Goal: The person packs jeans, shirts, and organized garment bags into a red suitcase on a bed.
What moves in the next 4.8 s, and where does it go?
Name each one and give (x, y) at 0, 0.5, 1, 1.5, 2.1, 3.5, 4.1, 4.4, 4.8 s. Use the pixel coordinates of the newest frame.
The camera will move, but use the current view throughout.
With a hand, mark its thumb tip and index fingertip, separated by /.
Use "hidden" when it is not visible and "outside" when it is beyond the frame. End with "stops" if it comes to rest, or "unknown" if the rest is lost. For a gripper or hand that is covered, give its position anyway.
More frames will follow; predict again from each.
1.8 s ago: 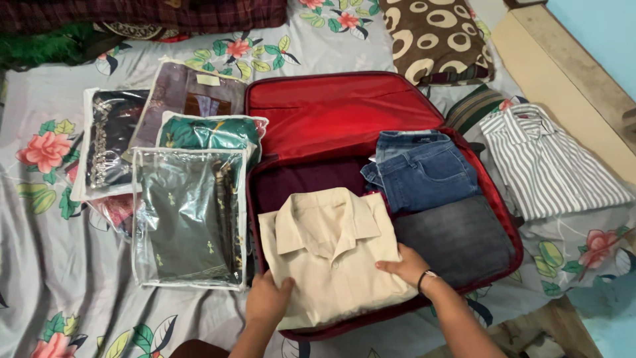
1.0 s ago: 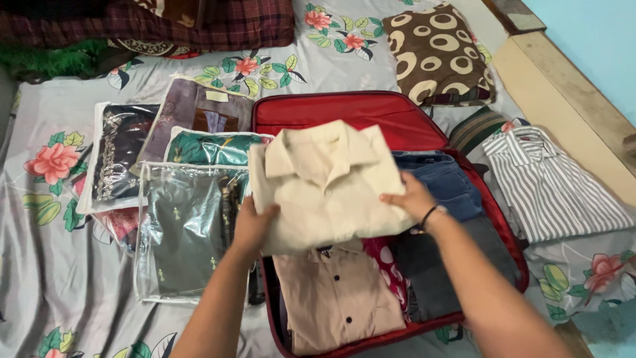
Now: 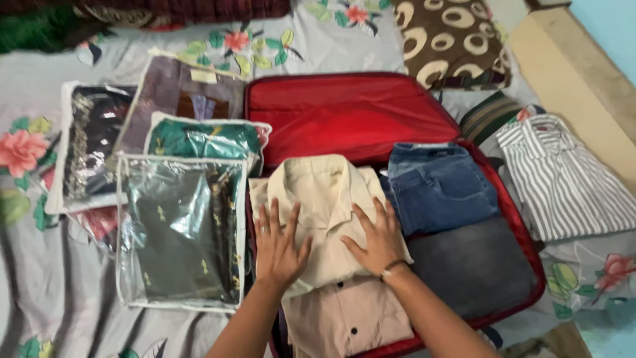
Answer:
clear bag with dark grey-green garment: (182, 232) (182, 232) (182, 232) (182, 232) (182, 232) (182, 232) (184, 223) (185, 224) (228, 220)
left hand: (309, 236)/(293, 200) (315, 237)/(294, 204) (320, 209)/(306, 173) (320, 214)/(301, 180) (355, 199)/(346, 167) (321, 321)/(309, 250) (246, 233)/(199, 212) (220, 227)/(210, 215) (212, 197)/(212, 201)
right hand: (341, 238)/(353, 201) (332, 242)/(346, 206) (331, 240)/(347, 203) (330, 241)/(345, 205) (330, 236)/(346, 203) (335, 324)/(349, 249) (319, 279)/(356, 231) (321, 279)/(358, 230) (322, 271)/(345, 232)

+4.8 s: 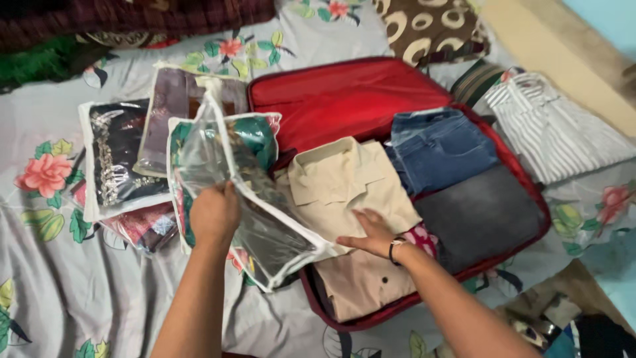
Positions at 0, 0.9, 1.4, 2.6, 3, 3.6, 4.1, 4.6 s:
clear bag with dark grey-green garment: (248, 204) (327, 231) (338, 220) (331, 236) (337, 239) (349, 246) stops
clear bag with teal embroidered garment: (234, 149) (234, 149) (234, 149) (234, 149) (219, 167) (215, 173) (228, 171) (334, 220)
left hand: (232, 185)/(231, 191) (293, 238)/(276, 245) (337, 269)/(316, 216) (321, 231)/(292, 173) (265, 184)/(246, 177) (259, 201)/(242, 191) (247, 177)/(236, 175) (346, 168)/(325, 166)
right hand: (338, 242)/(353, 208) (388, 237)/(391, 236) (405, 253)/(407, 215) (340, 240)/(344, 180) (328, 228)/(349, 172) (330, 230)/(350, 175) (333, 226)/(352, 178) (400, 184)/(372, 186)

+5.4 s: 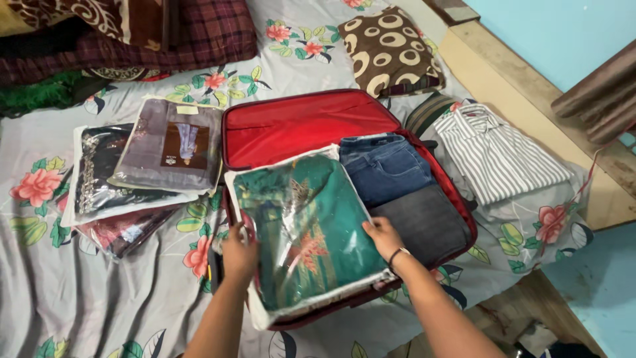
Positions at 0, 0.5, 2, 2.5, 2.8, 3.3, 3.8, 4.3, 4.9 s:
clear bag with teal embroidered garment: (308, 234) (317, 237) (332, 240) (328, 231) (330, 229) (331, 230) (328, 229) (329, 231) (320, 233)
left hand: (258, 242)/(241, 224) (270, 238)/(256, 238) (280, 256)/(255, 243) (324, 297)/(309, 245) (325, 297)/(309, 245) (322, 296)/(310, 246) (320, 295)/(309, 248) (322, 280)/(307, 249) (382, 281)/(378, 292)
right hand: (365, 224)/(368, 223) (369, 230)/(388, 218) (401, 273)/(416, 254) (403, 259)/(415, 249) (398, 264)/(408, 256) (400, 260)/(410, 256) (399, 258)/(407, 255) (399, 263)/(405, 266) (395, 288)/(387, 282)

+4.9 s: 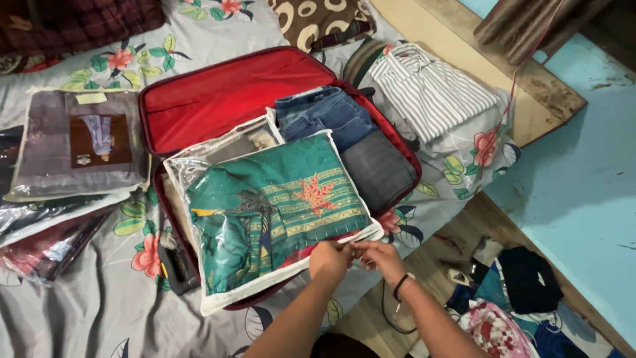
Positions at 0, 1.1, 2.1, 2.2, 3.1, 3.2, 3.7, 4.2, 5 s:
clear bag with teal embroidered garment: (280, 214) (289, 208) (295, 210) (299, 211) (300, 208) (300, 206) (302, 209) (294, 215) (296, 220)
left hand: (350, 248)/(349, 258) (249, 294)/(235, 298) (265, 277)/(243, 251) (271, 281)/(244, 250) (283, 282)/(251, 250) (286, 284)/(251, 250) (215, 228)/(239, 241) (218, 231)/(216, 237) (215, 235)/(224, 246)
right hand: (365, 250)/(357, 247) (370, 209)/(363, 213) (284, 235)/(276, 228) (281, 250)/(277, 242) (309, 251)/(302, 221) (294, 249)/(288, 223) (272, 232)/(269, 227) (272, 230)/(269, 220) (259, 212)/(246, 216)

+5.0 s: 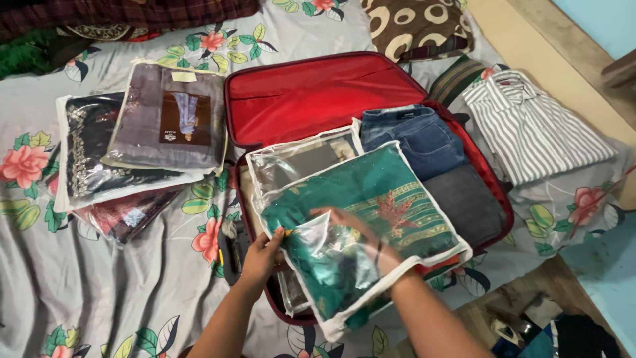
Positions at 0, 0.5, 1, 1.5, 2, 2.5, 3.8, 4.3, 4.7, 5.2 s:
clear bag with teal embroidered garment: (363, 231) (364, 229) (358, 229) (357, 229) (350, 233) (357, 236) (356, 199) (355, 203) (355, 204) (350, 208)
left hand: (279, 229)/(283, 239) (272, 230)/(285, 241) (283, 226)/(280, 232) (294, 228)/(273, 232) (297, 234)/(261, 231) (292, 238)/(282, 238) (314, 265)/(324, 227) (321, 269)/(309, 224) (295, 266)/(314, 231) (308, 287)/(316, 250)
right hand: (330, 216)/(313, 216) (309, 233)/(315, 213) (298, 245)/(303, 227) (332, 266)/(324, 254) (288, 309)/(283, 277) (298, 319)/(286, 294) (404, 245)/(406, 202) (314, 298)/(309, 277) (359, 283)/(350, 255) (403, 262)/(377, 239)

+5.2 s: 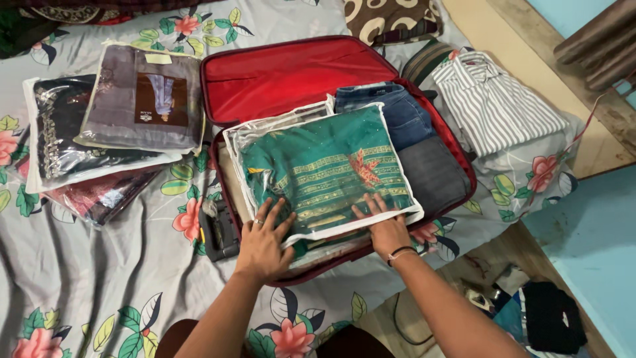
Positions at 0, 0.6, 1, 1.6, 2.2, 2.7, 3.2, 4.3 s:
clear bag with teal embroidered garment: (326, 176) (328, 177) (331, 163) (331, 169) (330, 170) (326, 173) (328, 176) (326, 184)
left hand: (287, 248)/(294, 214) (264, 242)/(247, 232) (287, 239)/(273, 236) (281, 251)/(276, 248) (286, 253)/(278, 253) (285, 262)/(277, 264) (300, 249)/(285, 248) (281, 211)/(268, 209)
right hand: (377, 227)/(353, 206) (381, 240)/(374, 225) (373, 228)/(368, 215) (305, 265)/(295, 246) (297, 250)/(300, 247) (304, 260)/(294, 252) (311, 245)/(312, 226) (313, 208)/(316, 176)

